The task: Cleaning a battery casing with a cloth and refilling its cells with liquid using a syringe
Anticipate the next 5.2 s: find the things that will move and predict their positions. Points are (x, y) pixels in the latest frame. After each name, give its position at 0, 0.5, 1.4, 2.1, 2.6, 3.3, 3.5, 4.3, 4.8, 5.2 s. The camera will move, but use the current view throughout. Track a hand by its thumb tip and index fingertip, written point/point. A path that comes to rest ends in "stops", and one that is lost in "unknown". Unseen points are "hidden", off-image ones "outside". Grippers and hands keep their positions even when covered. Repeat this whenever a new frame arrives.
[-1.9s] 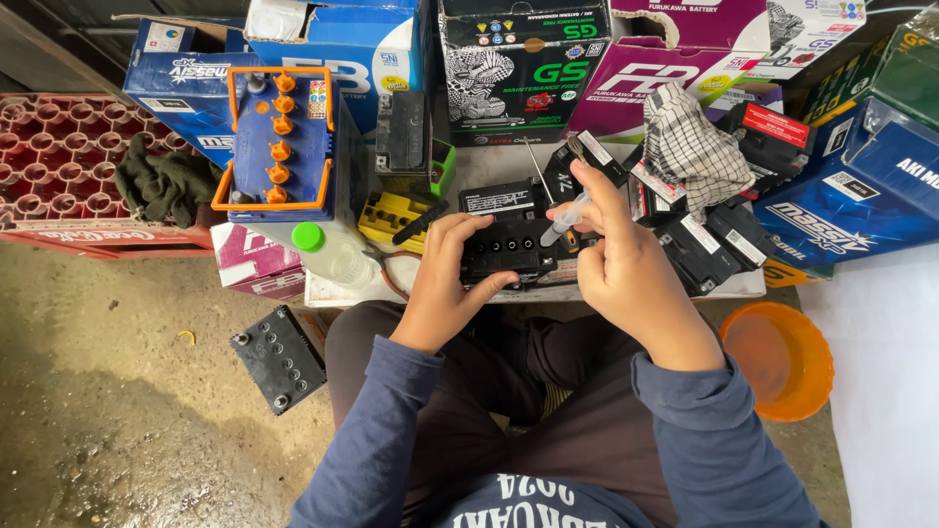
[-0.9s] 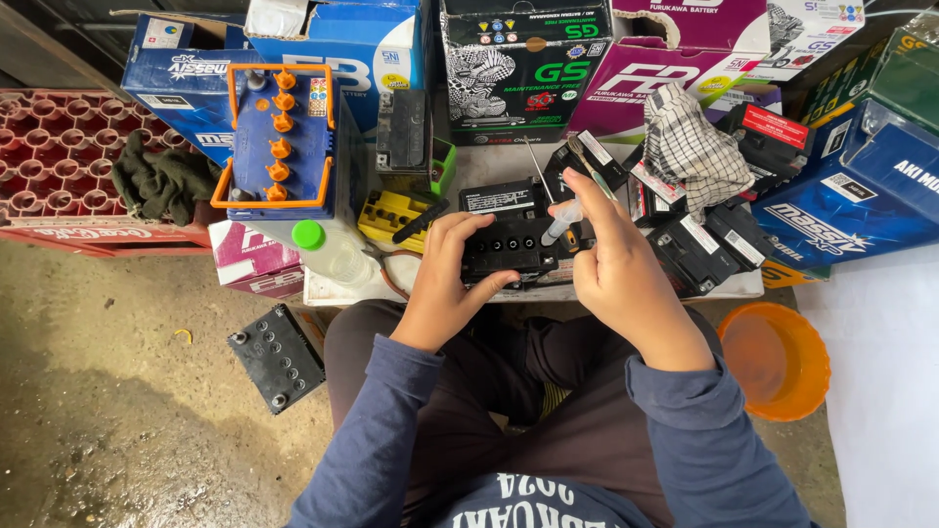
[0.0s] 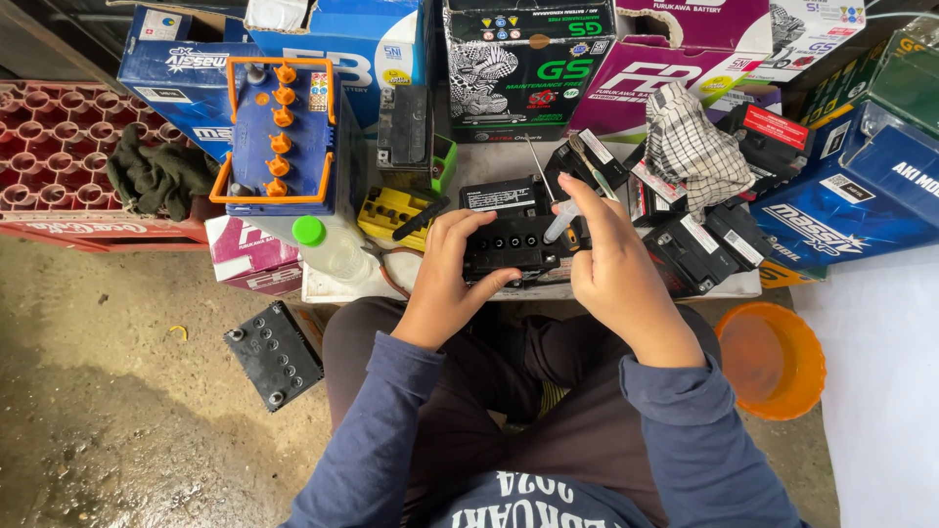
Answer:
clear plastic syringe: (563, 220) (556, 222) (569, 226) (609, 237) (706, 304) (803, 405) (803, 397) (788, 388) stops
left hand: (519, 274)/(493, 213) (518, 273)/(492, 213) (520, 273)/(493, 212) (523, 269)/(495, 209) (547, 304)/(535, 256) (737, 438)/(771, 398) (746, 430)/(766, 394) (750, 413)/(747, 391) stops
right hand: (597, 252)/(563, 176) (552, 232)/(546, 195) (572, 236)/(560, 202) (615, 244)/(623, 230) (717, 308)/(726, 297) (804, 418)/(822, 415) (807, 413)/(815, 403) (787, 399)/(793, 391) stops

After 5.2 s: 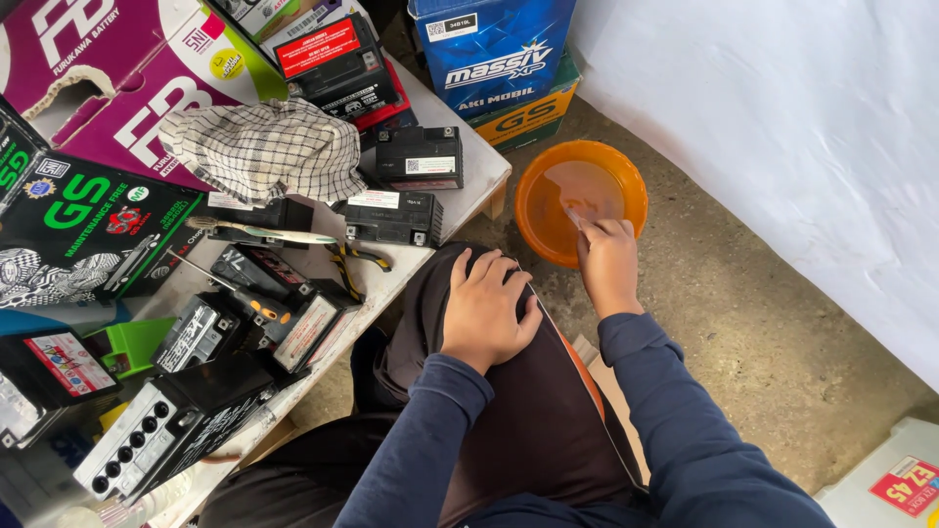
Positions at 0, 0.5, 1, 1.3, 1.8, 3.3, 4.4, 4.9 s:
right hand: (583, 230)/(580, 220) (584, 235)/(580, 224) (589, 242)/(580, 224) (589, 245)/(582, 226) (592, 248)/(592, 224) (595, 252)/(579, 231) (595, 247)/(581, 221) (598, 242)/(589, 225)

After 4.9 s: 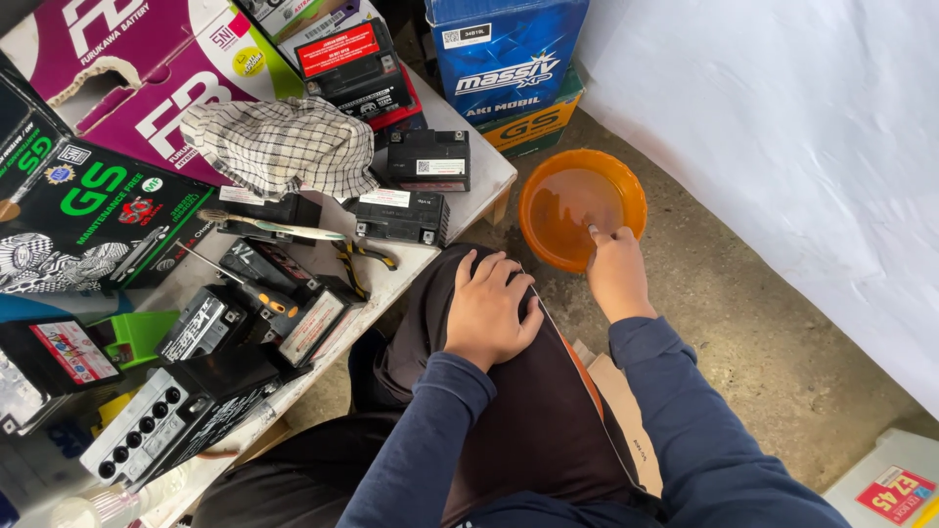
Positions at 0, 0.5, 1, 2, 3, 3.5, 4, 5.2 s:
clear plastic syringe: (593, 232) (586, 236) (584, 238) (584, 238) (594, 246) (583, 261) (578, 262) (461, 264)
left hand: (533, 299)/(529, 282) (533, 300)/(527, 281) (532, 299)/(528, 281) (532, 298)/(527, 281) (530, 298)/(526, 281) (531, 297)/(526, 280) (530, 297)/(526, 280) (431, 322)/(425, 293)
right hand: (601, 248)/(592, 230) (596, 247)/(591, 234) (594, 256)/(590, 240) (598, 264)/(589, 241) (609, 259)/(608, 243) (596, 268)/(592, 257) (596, 275)/(589, 264) (491, 279)/(485, 265)

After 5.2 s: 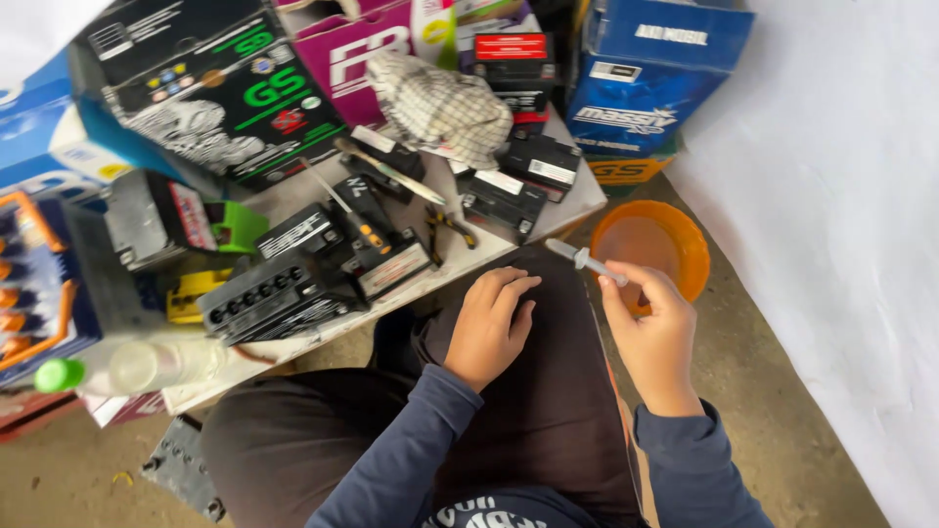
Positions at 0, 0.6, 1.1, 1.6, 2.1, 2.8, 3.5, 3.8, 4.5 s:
clear plastic syringe: (584, 260) (401, 338) (362, 301) (300, 241) (283, 245) (288, 249) (285, 255) (269, 266) (289, 263)
left hand: (529, 303)/(537, 275) (394, 357)/(360, 317) (314, 365)/(258, 340) (309, 307)/(250, 265) stops
right hand: (606, 282)/(608, 267) (420, 357)/(409, 308) (360, 313)/(342, 270) (302, 253)/(270, 195) (289, 258)/(242, 202) (291, 264)/(270, 255) (294, 265)/(251, 210) (318, 264)/(235, 224) (340, 270)/(266, 225)

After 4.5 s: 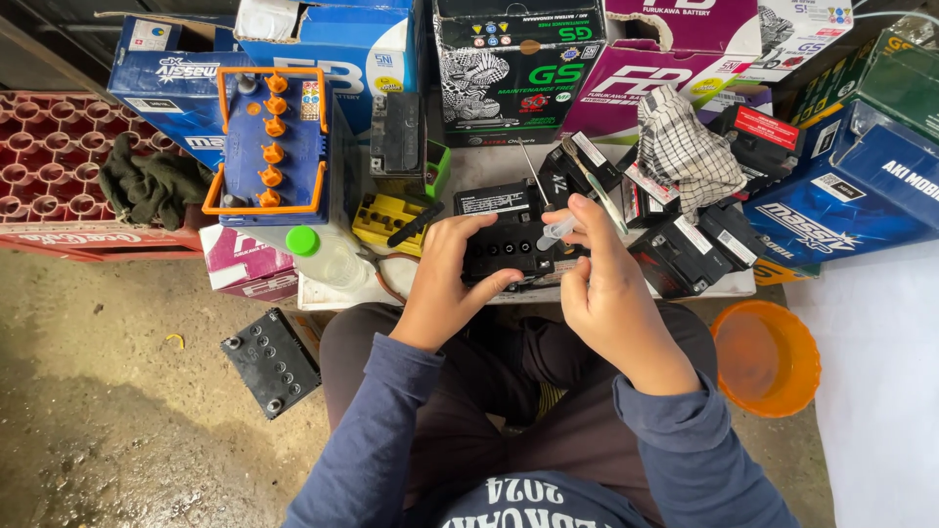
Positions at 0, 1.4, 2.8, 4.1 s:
right hand: (586, 258)/(573, 193) (586, 263)/(562, 201) (582, 267)/(555, 204) (581, 272)/(552, 207)

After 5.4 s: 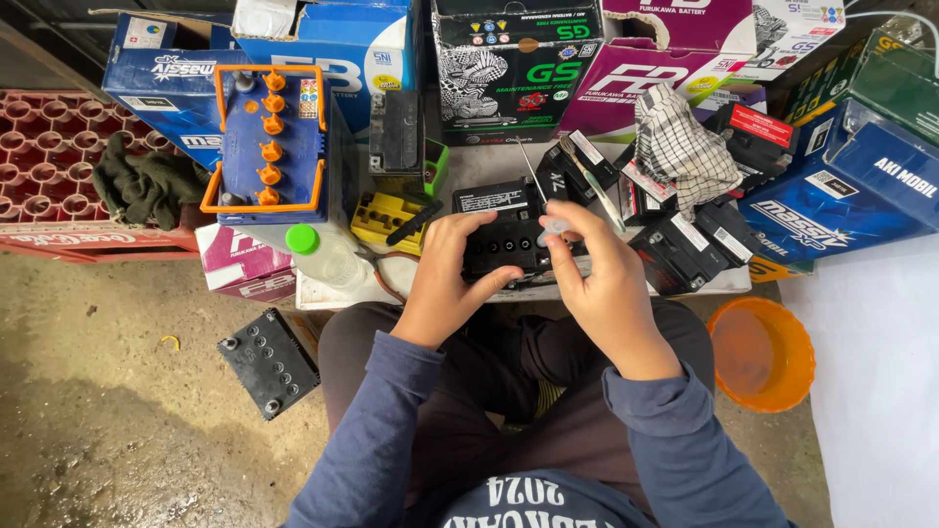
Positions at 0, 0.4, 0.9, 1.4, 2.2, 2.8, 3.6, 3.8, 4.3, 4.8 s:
clear plastic syringe: (552, 230) (555, 230) (564, 229) (562, 232) (650, 259) (765, 320) (785, 380) (772, 382) stops
left hand: (522, 270)/(493, 212) (522, 271)/(494, 212) (521, 271)/(493, 213) (521, 269)/(493, 211) (524, 265)/(490, 201) (681, 369)/(702, 324) (759, 406)/(783, 375) stops
right hand: (548, 240)/(551, 201) (552, 237)/(547, 213) (567, 235)/(557, 210) (563, 239)/(554, 216) (660, 273)/(670, 259) (769, 343)/(774, 341) (783, 395)/(799, 390) (774, 393)/(780, 389) (772, 390)/(772, 386) (779, 395)/(774, 388)

